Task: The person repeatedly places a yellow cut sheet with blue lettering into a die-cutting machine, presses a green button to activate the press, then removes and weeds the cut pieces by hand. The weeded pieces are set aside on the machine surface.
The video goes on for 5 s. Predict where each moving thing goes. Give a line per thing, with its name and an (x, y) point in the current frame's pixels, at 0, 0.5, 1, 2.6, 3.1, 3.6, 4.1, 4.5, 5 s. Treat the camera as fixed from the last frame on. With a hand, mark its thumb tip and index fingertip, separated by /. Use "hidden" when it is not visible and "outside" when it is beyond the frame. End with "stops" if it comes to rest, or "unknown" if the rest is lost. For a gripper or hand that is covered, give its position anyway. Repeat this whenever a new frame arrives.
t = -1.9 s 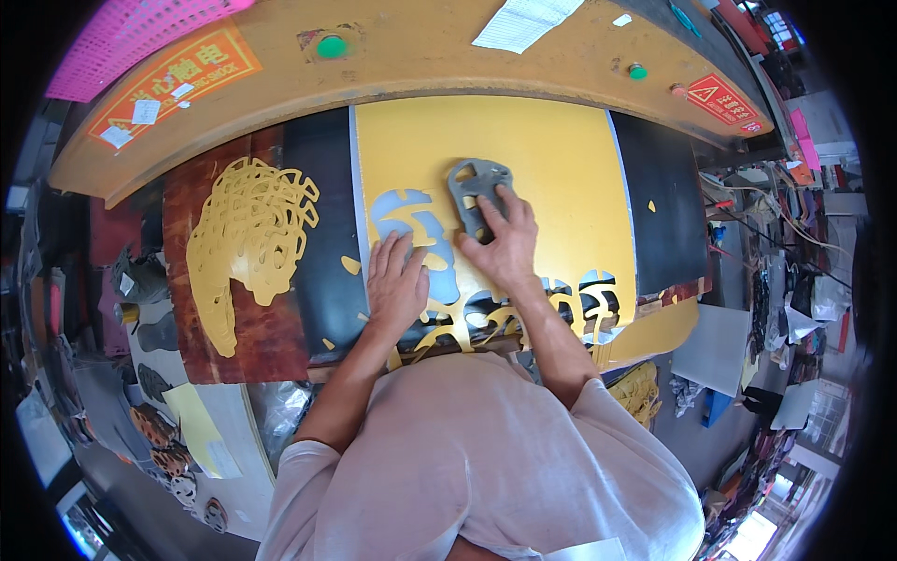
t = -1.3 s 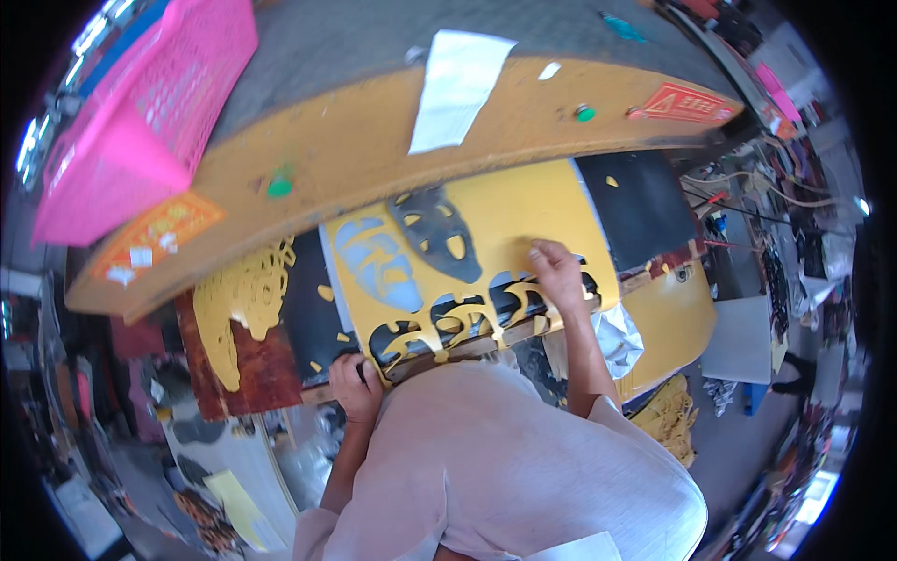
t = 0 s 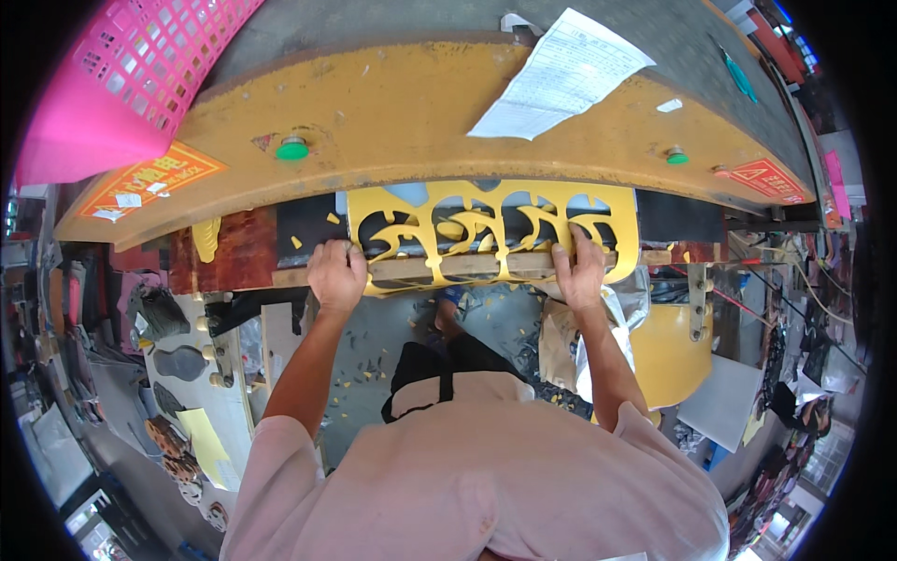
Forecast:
dark metal cutting die: (485, 184) (464, 234) (545, 288) (582, 310) stops
large yellow sheet: (491, 217) (491, 217) (491, 217) (491, 217) (491, 217) (491, 217) (501, 268) (502, 270) (504, 280)
sliding press table with black mat: (455, 231) (471, 289) stops
yellow perforated cut piece: hidden hidden (469, 328) (472, 327) (471, 326) (469, 325) (476, 328) (475, 325) (505, 335)
left hand: (354, 249)/(349, 252) (457, 314)/(454, 323) (468, 354)/(462, 355) (434, 283)/(431, 290) (454, 281)/(450, 303) (442, 284)/(440, 305) (465, 240)/(440, 249) (460, 228)/(444, 239) (466, 238)/(458, 247)
right hand: (560, 247)/(571, 229) (449, 291)/(461, 243) (555, 313)/(542, 270) (468, 284)/(475, 276) (467, 276)/(478, 291) (442, 272)/(452, 291) (449, 284)/(469, 292) (457, 304)/(466, 298) (529, 343)/(514, 331)

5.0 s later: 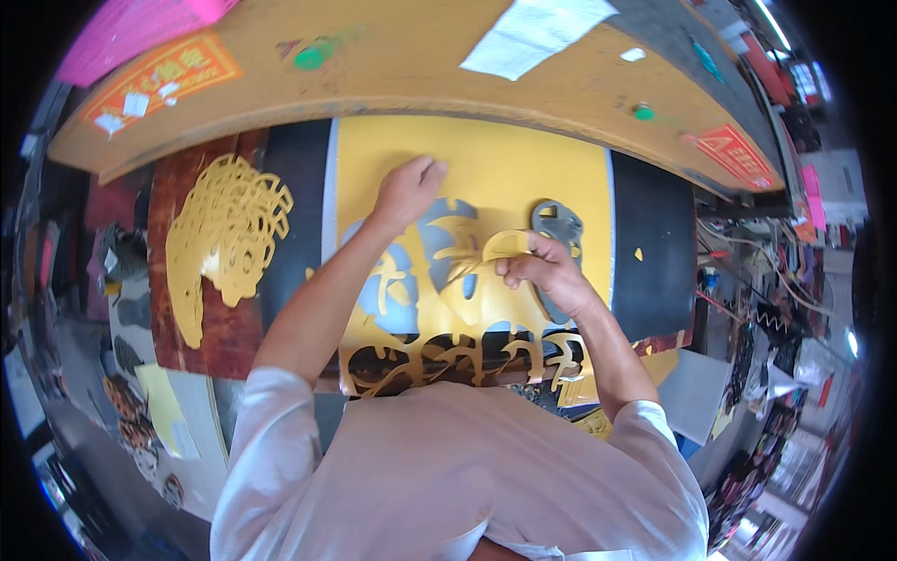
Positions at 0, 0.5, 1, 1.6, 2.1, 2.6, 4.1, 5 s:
yellow perforated cut piece: (484, 259) (461, 266) (442, 263) (436, 243) (438, 258) (479, 214) (453, 297) (559, 329)
left hand: (448, 172)/(439, 184) (457, 240)/(457, 237) (414, 222)/(417, 227) (432, 256)/(433, 261) (417, 250)/(422, 249) (420, 263)/(419, 258) (433, 318)/(438, 331) (411, 299)/(411, 273)
right hand: (508, 268)/(492, 256) (474, 265)/(483, 240) (530, 231)/(523, 246) (434, 287)/(439, 276) (471, 324)/(472, 309) (517, 239)/(514, 208) (440, 359)/(437, 349) (569, 314)/(571, 302)

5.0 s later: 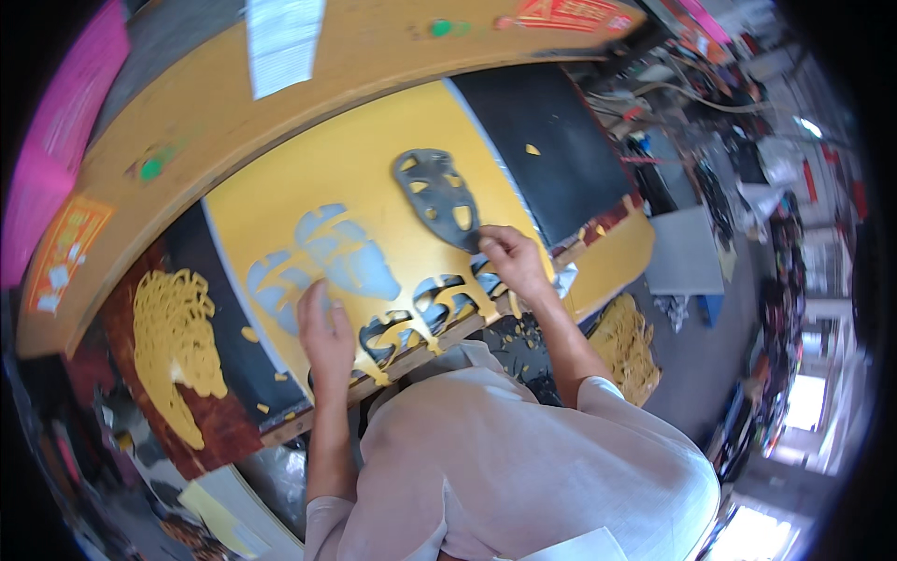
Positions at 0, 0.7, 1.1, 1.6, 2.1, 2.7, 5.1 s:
yellow perforated cut piece: (488, 259) (572, 270) (586, 259) hidden hidden hidden hidden
left hand: (332, 307)/(319, 285) (356, 268)/(347, 247) (451, 217)/(450, 193) (580, 134)/(584, 124) (572, 131)/(579, 119) (574, 132)/(576, 121) unknown
right hand: (486, 240)/(484, 229) (580, 291)/(573, 290) (621, 272)/(613, 270) (652, 179)/(645, 178) (648, 76)/(645, 73) (653, 55)/(660, 51) (650, 54)/(657, 51)

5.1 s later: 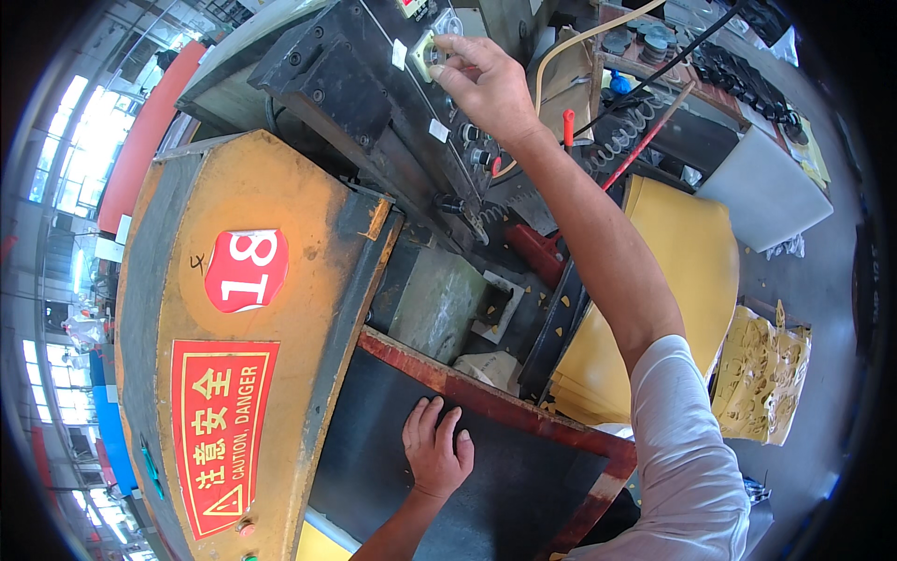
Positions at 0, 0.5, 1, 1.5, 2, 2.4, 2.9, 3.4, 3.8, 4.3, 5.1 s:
dark metal cutting die: outside outside outside outside outside outside outside outside (318, 551) (318, 538) outside
sliding press table with black mat: (442, 477) (442, 477) (442, 477) (442, 477) (442, 477) (396, 553) (380, 536) (364, 519) (361, 530) (371, 542) outside
round control dial: (432, 55) (431, 56) (398, 124) hidden hidden hidden hidden hidden hidden hidden hidden
right hand: (434, 72)/(434, 43) (439, 74)/(445, 38) (521, 389)/(506, 359) outside outside outside outside (276, 538)/(263, 517) (337, 543)/(334, 538) (361, 560)/(365, 557) outside

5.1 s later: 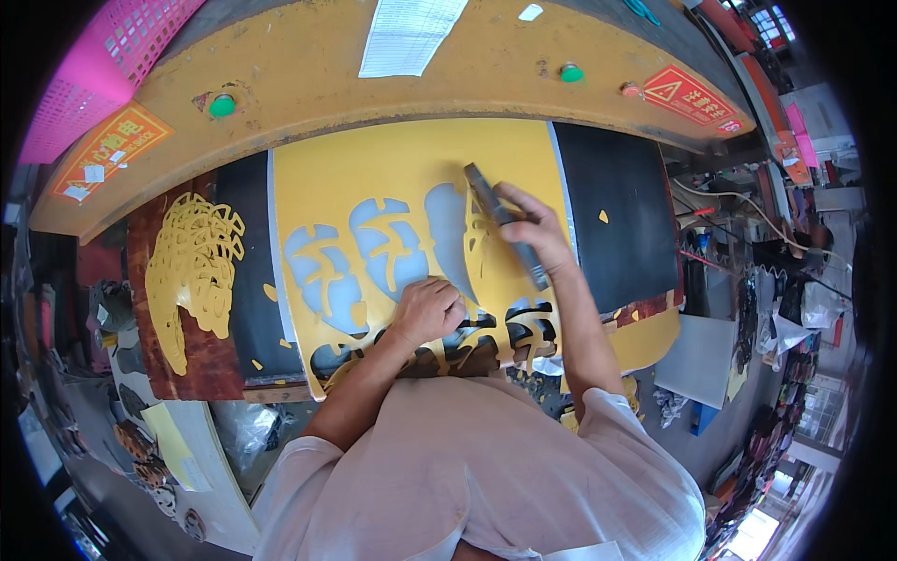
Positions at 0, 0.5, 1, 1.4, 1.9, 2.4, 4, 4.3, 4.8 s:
dark metal cutting die: (505, 224) (607, 245) (614, 261) stops
large yellow sheet: (428, 238) (428, 238) (428, 238) (439, 223) (434, 227) stops
yellow perforated cut piece: (476, 241) (463, 259) (478, 249) (479, 253) (468, 251) (470, 276) (473, 299) (484, 273) (476, 267)
left hand: (457, 297)/(448, 303) (444, 263)/(428, 247) (501, 254)/(479, 257) (482, 266)/(485, 265) (490, 261)/(486, 260) (480, 300)/(484, 295) (436, 336)/(425, 362) (437, 256)/(459, 271) (475, 235)/(451, 219)
right hand: (502, 231)/(494, 194) (601, 245)/(615, 217) (544, 249)/(544, 234) (511, 233)/(506, 228) (508, 232)/(505, 226) (513, 228)/(512, 223) (524, 222)/(522, 219) (520, 224)/(517, 221) (488, 209)/(488, 208)

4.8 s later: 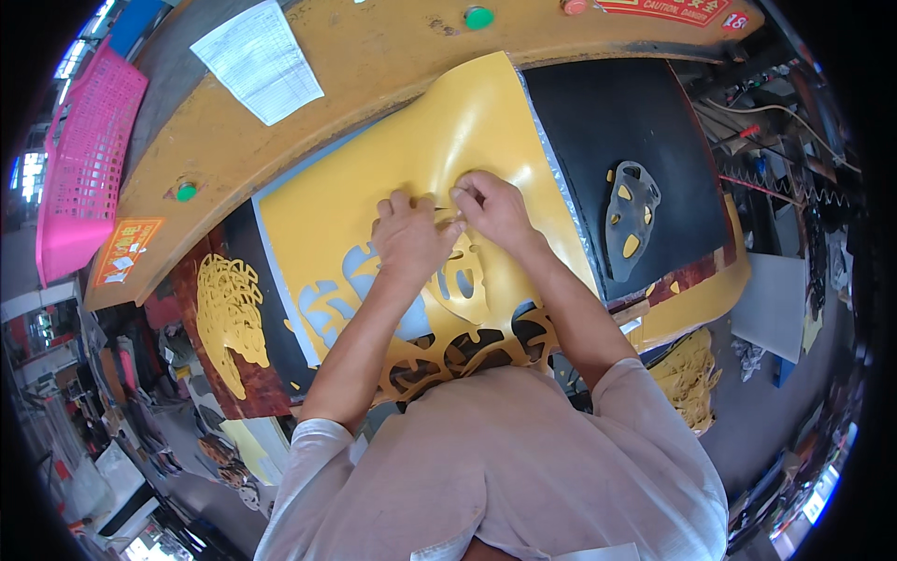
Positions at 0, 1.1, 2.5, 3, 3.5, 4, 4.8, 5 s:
large yellow sheet: (428, 224) (422, 242) (432, 237) (426, 233) (417, 239) (405, 255) (387, 294) (387, 294)
yellow perforated cut piece: (451, 264) (401, 276) (425, 305) (433, 318) (401, 368) (290, 377) (263, 350) (284, 349)
left hand: (454, 225)/(425, 215) (317, 227)/(333, 251) (485, 339)/(466, 331) (479, 342)/(460, 348) (403, 375)/(405, 386) (277, 376)/(289, 366) (203, 353)/(213, 332) (225, 345)/(235, 331)
right hand: (461, 194)/(464, 192) (464, 167)/(469, 175) (516, 306)/(516, 302) (470, 244)/(470, 240) (476, 234)/(479, 230) (480, 223)/(485, 217) (320, 325)/(303, 311) (340, 315)/(332, 307)

